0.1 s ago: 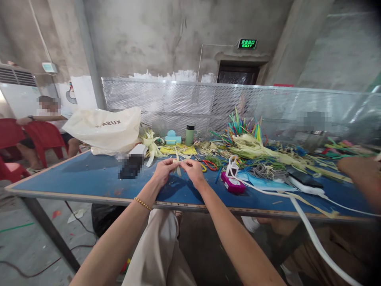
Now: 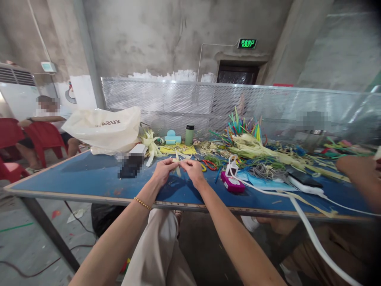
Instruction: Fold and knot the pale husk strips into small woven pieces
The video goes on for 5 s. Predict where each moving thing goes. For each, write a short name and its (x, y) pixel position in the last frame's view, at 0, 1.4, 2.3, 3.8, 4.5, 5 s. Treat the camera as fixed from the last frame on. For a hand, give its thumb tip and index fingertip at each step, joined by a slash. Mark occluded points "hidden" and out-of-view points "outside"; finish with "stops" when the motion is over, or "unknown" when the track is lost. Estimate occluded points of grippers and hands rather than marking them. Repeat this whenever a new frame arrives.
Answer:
right hand: (180, 162)/(180, 167) (176, 167)/(175, 164) (182, 162)/(182, 164) (189, 159)/(189, 163) (180, 169)/(175, 165) (178, 166)/(175, 168)

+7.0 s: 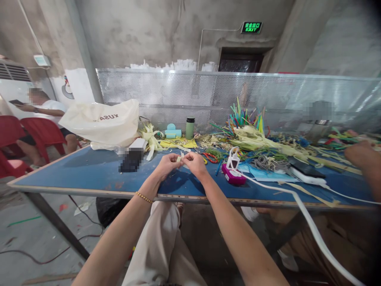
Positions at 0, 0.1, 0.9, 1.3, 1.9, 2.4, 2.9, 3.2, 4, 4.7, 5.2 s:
left hand: (186, 163)/(183, 160) (186, 164)/(183, 160) (181, 162)/(178, 162) (180, 162)/(180, 161) (179, 164)/(182, 164) (180, 163)/(179, 163) (180, 166)/(183, 166) (181, 166)/(182, 165) (183, 164)/(179, 165) stops
right hand: (182, 159)/(184, 161) (182, 159)/(184, 161) (187, 150)/(185, 157) (185, 154)/(180, 158) (183, 160)/(179, 161) (184, 158)/(184, 162) (182, 161)/(183, 163) stops

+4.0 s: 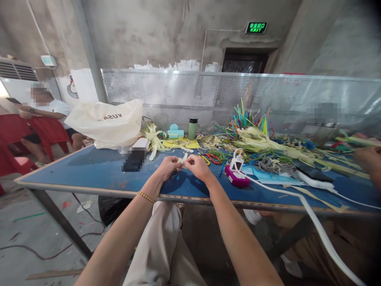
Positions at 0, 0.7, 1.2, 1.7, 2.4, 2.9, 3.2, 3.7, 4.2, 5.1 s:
left hand: (186, 165)/(181, 165) (187, 168)/(181, 167) (187, 166)/(181, 165) (188, 169)/(185, 167) (188, 171)/(182, 154) (189, 174)/(184, 170) (188, 166)/(184, 165) (190, 168)/(185, 169) (188, 164)/(185, 165) (188, 165)/(186, 165)
right hand: (185, 163)/(188, 166) (184, 163)/(186, 166) (185, 162)/(184, 164) (182, 162)/(187, 162) (182, 164)/(182, 167) (182, 164)/(182, 164) (190, 152)/(190, 156) (187, 158)/(189, 164) (187, 155)/(187, 159) (184, 161)/(186, 163)

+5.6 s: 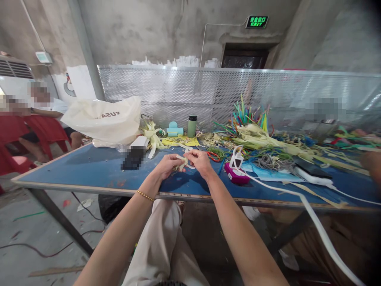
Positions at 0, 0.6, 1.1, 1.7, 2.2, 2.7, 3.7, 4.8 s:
left hand: (187, 163)/(184, 161) (182, 155)/(180, 156) (182, 156)/(180, 156) (182, 155)/(180, 155) (187, 163)/(186, 162) (184, 157)/(183, 158) (185, 161)/(181, 161) (187, 165)/(185, 165)
right hand: (185, 154)/(186, 159) (180, 159)/(181, 164) (182, 161)/(183, 165) (191, 149)/(191, 156) (185, 155)/(189, 160) stops

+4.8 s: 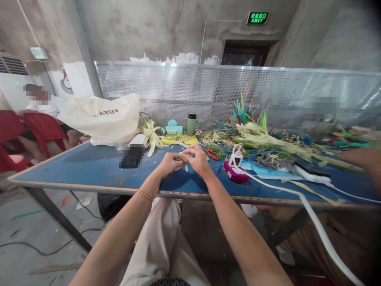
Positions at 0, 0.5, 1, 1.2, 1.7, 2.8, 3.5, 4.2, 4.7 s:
small woven piece of pale husk strips: (184, 160) (183, 157) (182, 158) (182, 158) (179, 155) stops
left hand: (187, 163)/(185, 164) (186, 156)/(185, 159) (188, 160)/(185, 160) (188, 160)/(185, 161) (183, 154)/(181, 158) (183, 154)/(183, 155) (182, 154)/(180, 152) (183, 153)/(179, 157) (182, 152)/(178, 155)

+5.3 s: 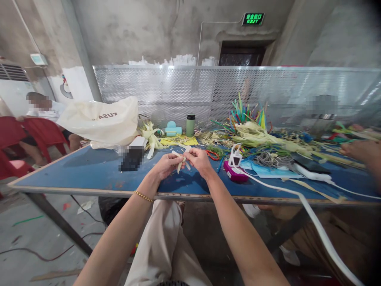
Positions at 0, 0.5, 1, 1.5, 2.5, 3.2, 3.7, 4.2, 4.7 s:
left hand: (185, 159)/(185, 161) (186, 162)/(184, 164) (185, 160)/(185, 160) (185, 161)/(183, 163) (190, 167)/(185, 170) (188, 162)/(186, 165) (189, 167)/(185, 168) (183, 158)/(181, 160) (184, 156)/(183, 159)

